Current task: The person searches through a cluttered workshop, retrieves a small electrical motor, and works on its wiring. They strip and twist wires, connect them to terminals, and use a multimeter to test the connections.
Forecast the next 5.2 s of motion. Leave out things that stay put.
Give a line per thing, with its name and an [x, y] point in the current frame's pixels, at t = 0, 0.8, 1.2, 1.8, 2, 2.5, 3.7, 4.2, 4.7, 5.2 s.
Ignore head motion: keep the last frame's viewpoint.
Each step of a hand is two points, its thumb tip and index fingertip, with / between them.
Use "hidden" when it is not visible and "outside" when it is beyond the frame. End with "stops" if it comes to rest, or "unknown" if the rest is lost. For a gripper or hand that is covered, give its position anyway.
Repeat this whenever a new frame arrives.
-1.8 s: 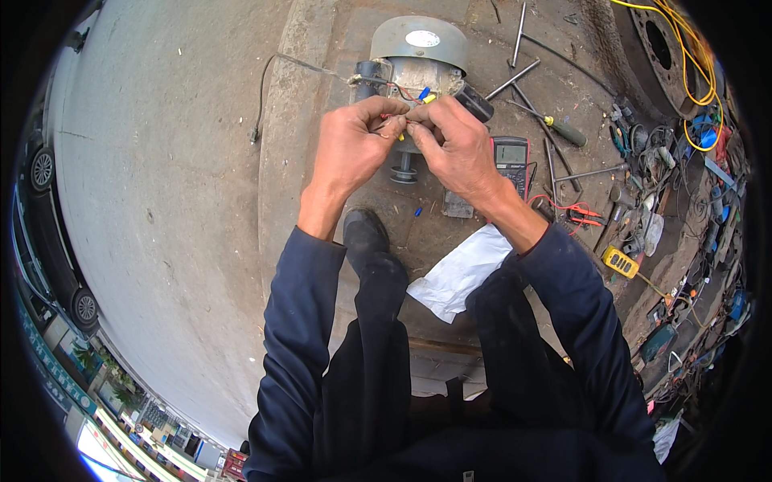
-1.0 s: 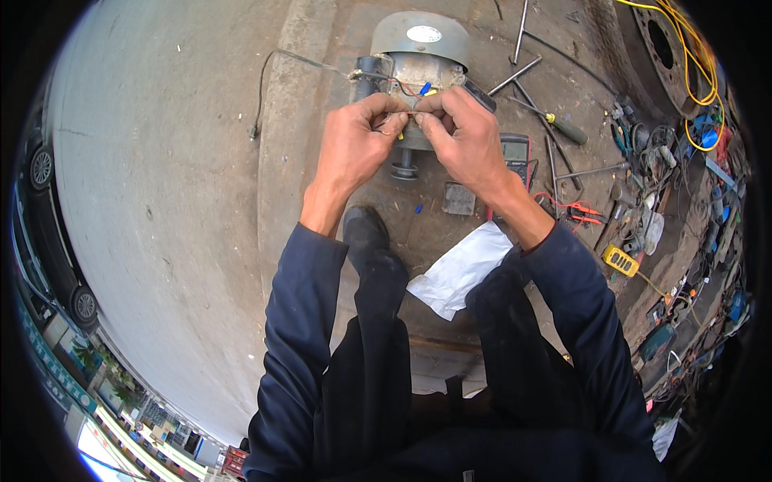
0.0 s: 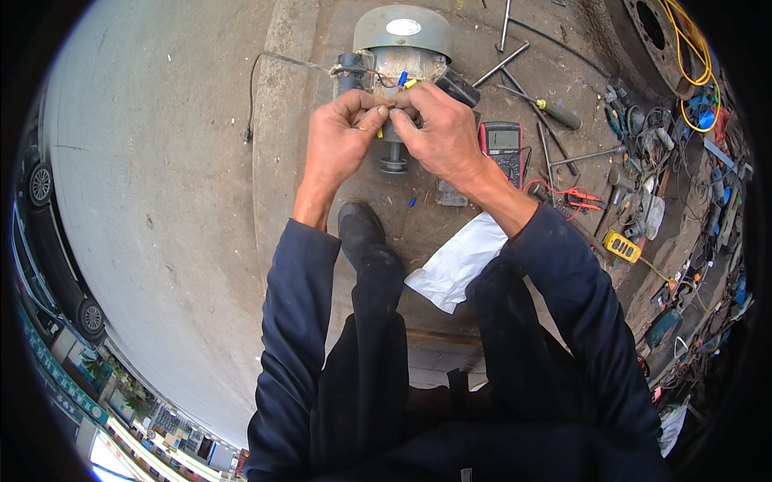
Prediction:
bunch of motor wires with yellow caps: [390, 108] [387, 113] [381, 110] [394, 108] [394, 109] [396, 110] [407, 113] [404, 110] [407, 112] [403, 106]
right hand: [397, 114]/[406, 105] [396, 127]/[394, 106] [391, 105]/[394, 100] [405, 101]/[405, 94] [407, 105]/[406, 96] [405, 108]/[409, 105] [419, 107]/[421, 116] [417, 118]/[413, 103] [416, 105]/[423, 112] [419, 95]/[430, 101]

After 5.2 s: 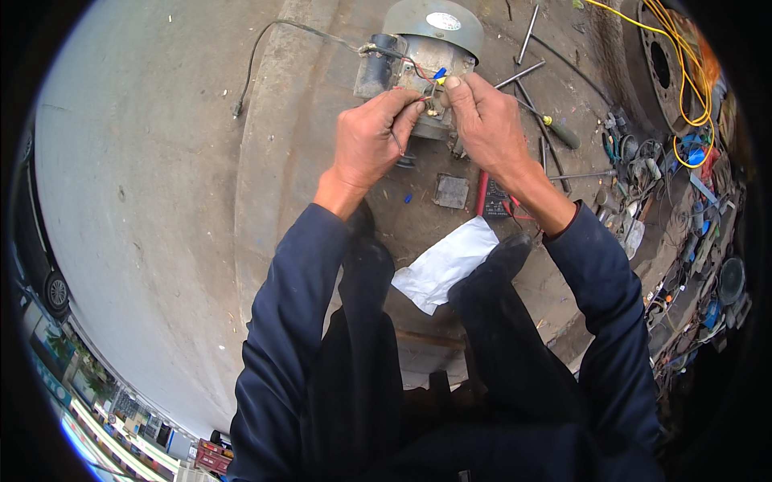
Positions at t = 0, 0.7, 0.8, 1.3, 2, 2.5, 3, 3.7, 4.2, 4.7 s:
blue wire nut: [408, 198] [408, 198] [408, 198] hidden hidden [423, 92] [422, 98] [420, 97] stops
right hand: [446, 91]/[454, 100] [447, 147]/[448, 148] [417, 202]/[421, 196] [412, 205]/[418, 197] [434, 94]/[429, 87] [429, 96]/[425, 87] [429, 89]/[437, 91] stops

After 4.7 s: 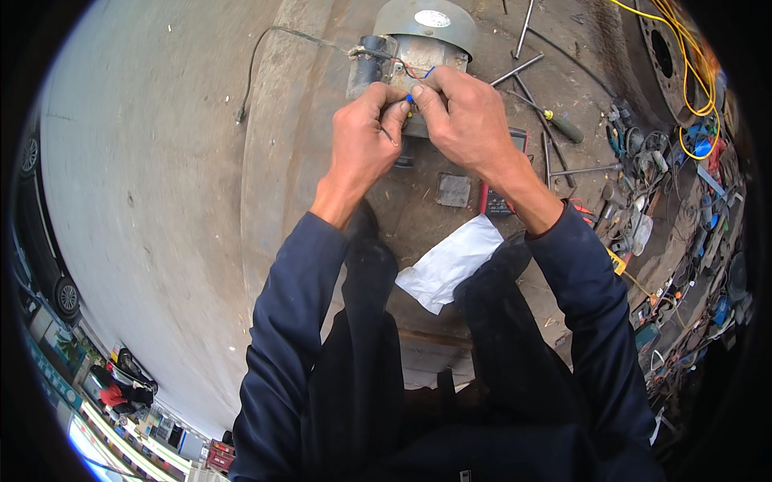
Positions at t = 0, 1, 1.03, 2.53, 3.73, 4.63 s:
bunch of motor wires with yellow caps: [408, 108] [402, 97] [402, 97] [411, 91] [418, 92] [419, 96]
left hand: [401, 101]/[399, 96] [335, 103]/[340, 100] [338, 100]/[344, 100] [399, 91]/[391, 98] [419, 83]/[412, 86] [415, 83]/[411, 91]
right hand: [422, 90]/[434, 93] [439, 56]/[450, 65] [435, 58]/[450, 68] [426, 69]/[441, 86] [429, 69]/[436, 69] [422, 64]/[436, 69]

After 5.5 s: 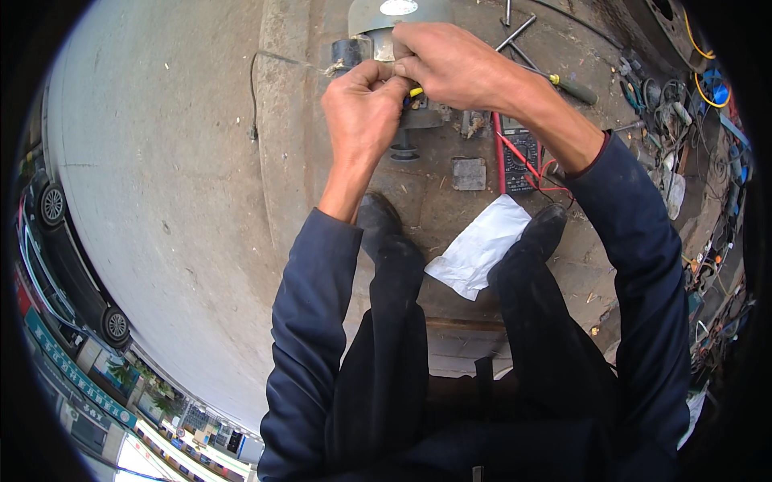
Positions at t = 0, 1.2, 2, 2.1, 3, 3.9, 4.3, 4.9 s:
blue wire nut: hidden hidden hidden hidden [428, 62] [476, 39] hidden hidden
black cylindrical capacitor: [474, 88] [474, 88] [474, 88] [474, 88] [474, 88] [474, 88] [483, 57] [480, 50]
bunch of motor wires with yellow caps: [408, 87] [385, 91] [404, 89] [407, 89] [409, 88] [405, 96] stops
left hand: [400, 77]/[398, 83] [385, 73]/[385, 72] [402, 74]/[400, 84] [403, 74]/[401, 84] [404, 77]/[399, 79] [403, 81]/[398, 85] stops
right hand: [406, 64]/[416, 61] [387, 76]/[397, 65] [414, 62]/[417, 69] [413, 58]/[413, 66] [422, 69]/[423, 62] [464, 44]/[467, 42] [475, 35]/[474, 37] [477, 28]/[477, 34]

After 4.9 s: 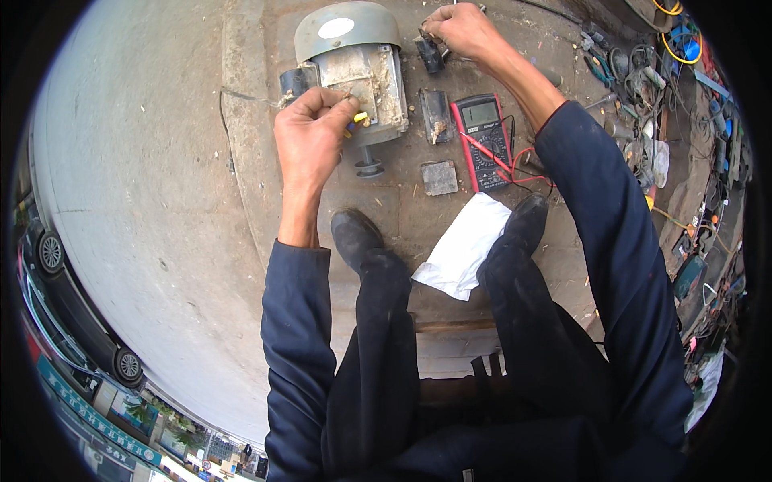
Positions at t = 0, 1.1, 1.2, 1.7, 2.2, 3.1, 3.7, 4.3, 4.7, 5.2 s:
blue wire nut: hidden [375, 75] [377, 75] [380, 72] [381, 73] [383, 73] [381, 80] [385, 78] [391, 71] hidden
black cylindrical capacitor: [429, 53] [407, 43] stops
bunch of motor wires with yellow caps: [357, 113] [356, 103] [349, 104] [349, 105] [348, 105] [350, 105] [354, 94] [362, 93] stops
left hand: [352, 101]/[351, 105] [351, 100]/[348, 98] [317, 99]/[320, 87] [288, 165]/[278, 151] [316, 156]/[317, 149] [323, 157]/[318, 150] [338, 96]/[336, 88] [352, 98]/[349, 92] stops
right hand: [427, 30]/[429, 36] [360, 86]/[363, 82] [360, 85]/[364, 81] [362, 83]/[366, 80] [362, 84]/[367, 82] [362, 83]/[369, 79] [363, 89]/[367, 81] [369, 88]/[375, 77] [366, 86]/[374, 85] [363, 84]/[373, 96]

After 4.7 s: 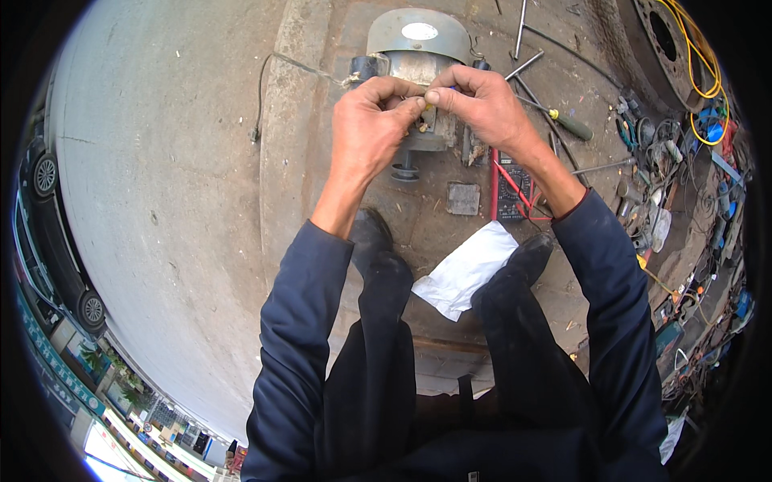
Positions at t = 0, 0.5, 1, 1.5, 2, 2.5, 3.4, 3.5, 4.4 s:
bunch of motor wires with yellow caps: [426, 100] [425, 99] [426, 97] [415, 102] [408, 103] [421, 98] [411, 98] [414, 96] [423, 95]
left hand: [421, 103]/[418, 96] [419, 106]/[415, 96] [417, 103]/[412, 95] [383, 102]/[393, 85] [353, 91]/[358, 80] [407, 105]/[407, 90] [381, 86]/[382, 72] [396, 94]/[398, 79] [415, 102]/[408, 90]

